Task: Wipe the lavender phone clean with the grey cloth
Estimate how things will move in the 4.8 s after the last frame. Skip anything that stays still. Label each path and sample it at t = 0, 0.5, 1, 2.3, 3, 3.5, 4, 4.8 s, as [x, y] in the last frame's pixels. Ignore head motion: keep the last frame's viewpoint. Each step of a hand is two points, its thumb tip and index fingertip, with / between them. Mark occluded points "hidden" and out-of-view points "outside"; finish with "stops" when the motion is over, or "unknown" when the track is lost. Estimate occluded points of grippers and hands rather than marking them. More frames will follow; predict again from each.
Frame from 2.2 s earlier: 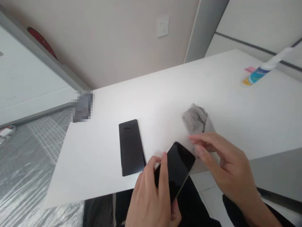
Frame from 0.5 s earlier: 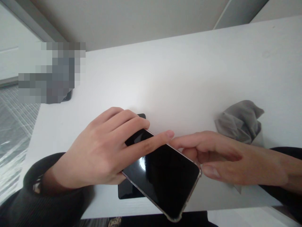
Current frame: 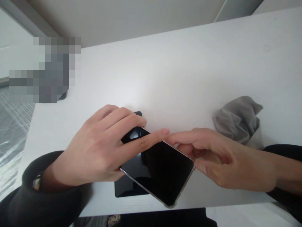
lavender phone: [153, 165] [153, 166] [153, 168] [153, 133] [153, 136] [152, 139] [164, 181] [76, 105]
clear phone case: [156, 170] [155, 170] [155, 171] [161, 109] [162, 112] [162, 112] [190, 140] [165, 160]
left hand: [123, 142]/[164, 130] [135, 146]/[164, 131] [134, 147]/[164, 132] [130, 130]/[150, 102] [133, 130]/[150, 104] [128, 137]/[149, 103] [160, 195]/[162, 109] unknown

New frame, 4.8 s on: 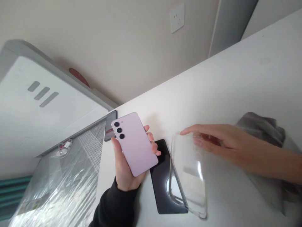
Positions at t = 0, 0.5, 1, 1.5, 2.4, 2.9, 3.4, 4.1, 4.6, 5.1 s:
lavender phone: [135, 144] [143, 145] [160, 139] [199, 149] [200, 178] [197, 169] [193, 159] [192, 162] [189, 163] [194, 159]
clear phone case: [189, 175] [216, 195] stops
grey cloth: [264, 136] [264, 136] [264, 136] [232, 137] [180, 140] [166, 138] [183, 107] [189, 119] [192, 125] [183, 114]
left hand: [112, 133]/[147, 128] [128, 132]/[156, 129] [146, 123]/[166, 119] [176, 128]/[206, 128] [160, 129]/[192, 120] [151, 127]/[178, 114] [189, 142]/[192, 119] [169, 121]/[187, 128] [174, 129]/[190, 132] [171, 130]/[194, 121]
right hand: [191, 138]/[180, 139] [189, 137]/[179, 131] [280, 121]/[289, 123] unknown

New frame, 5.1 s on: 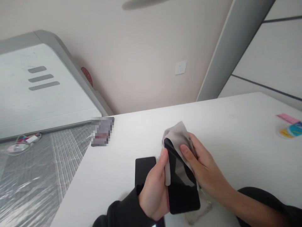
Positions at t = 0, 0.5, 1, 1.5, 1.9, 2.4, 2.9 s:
lavender phone: [181, 179] [170, 165] [157, 155] [176, 133] [176, 131] [187, 130] [184, 138]
grey cloth: [178, 137] [178, 136] [162, 128] [153, 141] [153, 139] [139, 139] hidden
left hand: [166, 149]/[185, 145] [155, 143]/[174, 140] [139, 138]/[158, 132] [131, 131]/[155, 124] [140, 135]/[149, 132] [143, 131]/[137, 120] unknown
right hand: [178, 142]/[174, 135] [190, 129]/[184, 130] [162, 165]/[172, 173] [185, 132]/[181, 139] [183, 136]/[177, 132] [187, 148]/[176, 136] [183, 156]/[174, 130]

